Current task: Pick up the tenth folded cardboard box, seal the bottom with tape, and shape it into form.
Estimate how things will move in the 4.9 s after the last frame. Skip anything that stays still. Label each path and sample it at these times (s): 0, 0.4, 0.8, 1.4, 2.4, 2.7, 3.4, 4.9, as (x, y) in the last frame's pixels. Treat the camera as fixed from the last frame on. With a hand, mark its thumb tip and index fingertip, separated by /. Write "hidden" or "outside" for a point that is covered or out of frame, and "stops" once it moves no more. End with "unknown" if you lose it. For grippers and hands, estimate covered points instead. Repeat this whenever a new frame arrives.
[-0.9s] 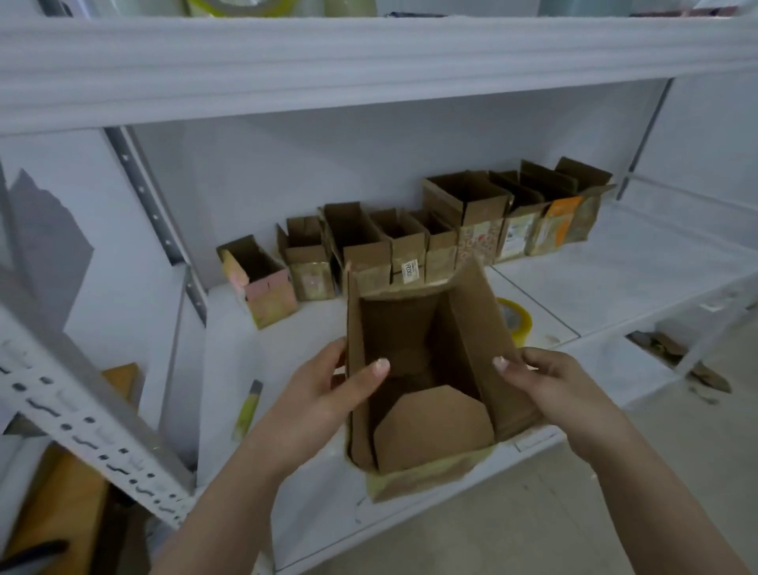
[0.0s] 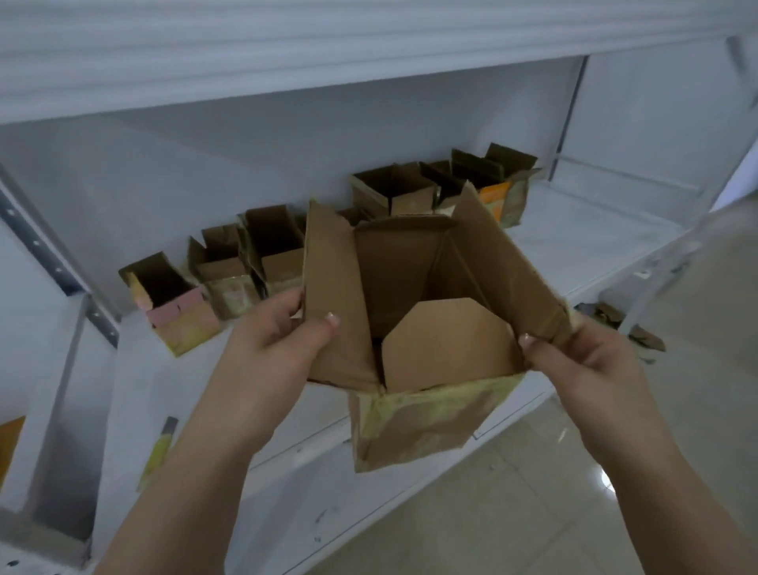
open brown cardboard box with an angled inner flap: (429, 338) (671, 287) (693, 244) (650, 181) (571, 178) (555, 173) (549, 167) (551, 167)
left hand: (333, 314)/(354, 298) (599, 257)/(601, 237) (639, 228)/(637, 222) (616, 169)/(609, 176) (518, 184)/(516, 172) (510, 180)/(516, 175) (513, 181)/(515, 167) (420, 303)/(419, 289)
right hand: (521, 337)/(510, 325) (740, 281)/(743, 262) (741, 239)/(738, 226) (687, 170)/(682, 182) (584, 187)/(588, 169) (568, 181)/(569, 164) (565, 177)/(571, 163) (490, 305)/(488, 291)

